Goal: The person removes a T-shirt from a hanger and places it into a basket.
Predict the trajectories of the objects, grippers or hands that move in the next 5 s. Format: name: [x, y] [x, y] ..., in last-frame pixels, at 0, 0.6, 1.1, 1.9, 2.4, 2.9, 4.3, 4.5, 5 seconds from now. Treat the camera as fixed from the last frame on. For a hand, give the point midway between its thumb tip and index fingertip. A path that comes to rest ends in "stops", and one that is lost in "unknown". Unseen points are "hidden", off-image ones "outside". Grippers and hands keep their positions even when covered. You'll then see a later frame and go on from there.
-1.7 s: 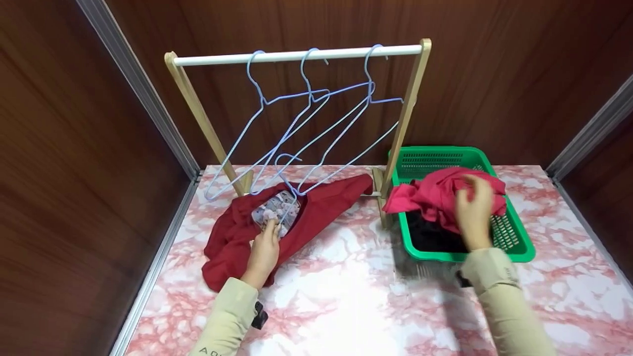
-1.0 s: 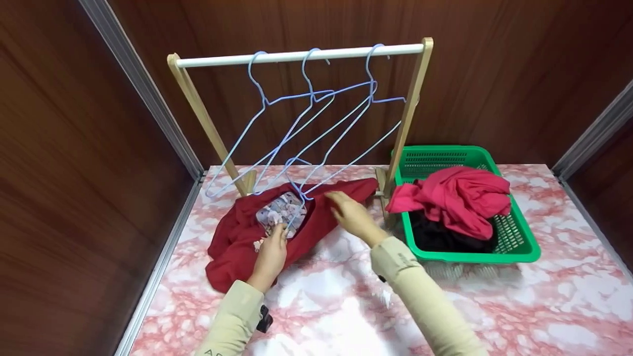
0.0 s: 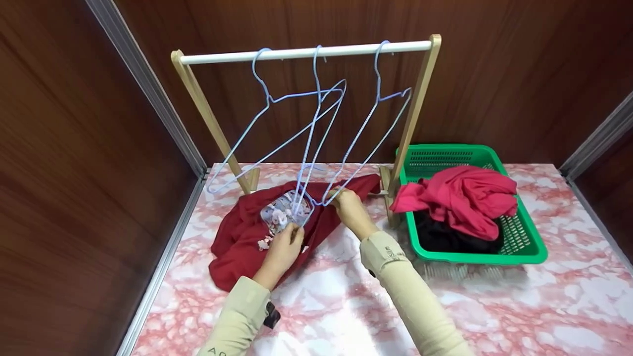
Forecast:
blue wire hanger: [314, 207] [311, 205] [303, 204] [295, 206] [297, 207] [297, 207] [305, 196] stops
left hand: [307, 227] [315, 202] [301, 208] [289, 206] [293, 204] [290, 207] [283, 199] [287, 195] [291, 202]
right hand: [331, 198] [330, 194] [342, 182] [358, 183] [362, 187] [379, 184] [379, 186] stops

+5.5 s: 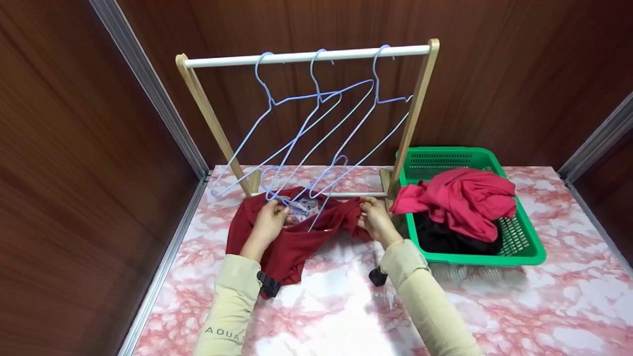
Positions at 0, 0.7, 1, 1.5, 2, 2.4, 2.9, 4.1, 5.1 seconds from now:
dark red T-shirt: [291, 233] [287, 241] [285, 243] [286, 244] [285, 246] [285, 249] [284, 253] [287, 259] [292, 262]
blue wire hanger: [306, 201] [297, 193] [295, 194] [296, 194] [299, 199] [301, 199] [299, 202] [272, 206] [257, 211]
left hand: [294, 204] [296, 197] [297, 191] [304, 194] [309, 218] [309, 209] [303, 205] [274, 205] [256, 213]
right hand: [361, 198] [313, 226] [301, 240] [308, 241] [311, 242] [308, 247] [304, 268] [310, 261] [322, 258]

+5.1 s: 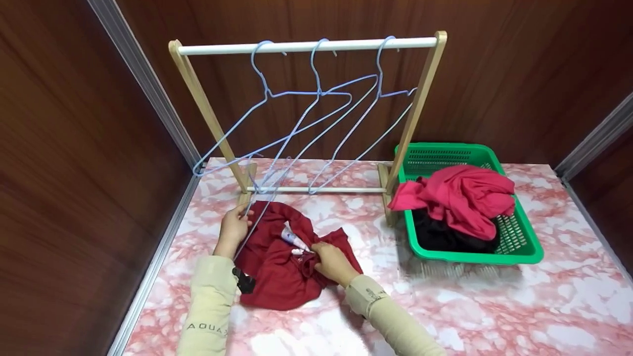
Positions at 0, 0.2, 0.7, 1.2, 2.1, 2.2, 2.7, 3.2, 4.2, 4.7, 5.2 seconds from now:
dark red T-shirt: [288, 257] [292, 256] [309, 242] [359, 211] [450, 168] [459, 165] [495, 159] [470, 182] [464, 183] stops
blue wire hanger: [253, 206] [251, 202] [239, 199] [232, 190] [222, 171] [223, 167] [231, 154] [230, 141] [231, 110] [232, 123] [230, 124]
left hand: [252, 208] [248, 209] [230, 210] [219, 203] [208, 179] [207, 176] [211, 163] [213, 149] [214, 119] [216, 125] [216, 126]
right hand: [318, 254] [325, 249] [344, 230] [390, 196] [491, 147] [502, 143] [538, 141] [506, 175] [487, 190] [491, 188] [492, 183]

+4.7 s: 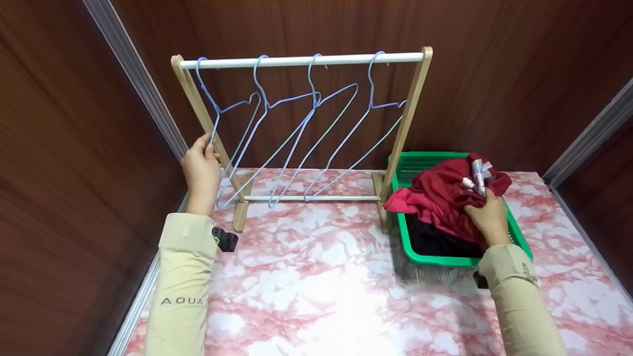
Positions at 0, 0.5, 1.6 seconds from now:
left hand: [215, 135] [216, 136] [173, 169]
right hand: [480, 194] [481, 189] [449, 170]

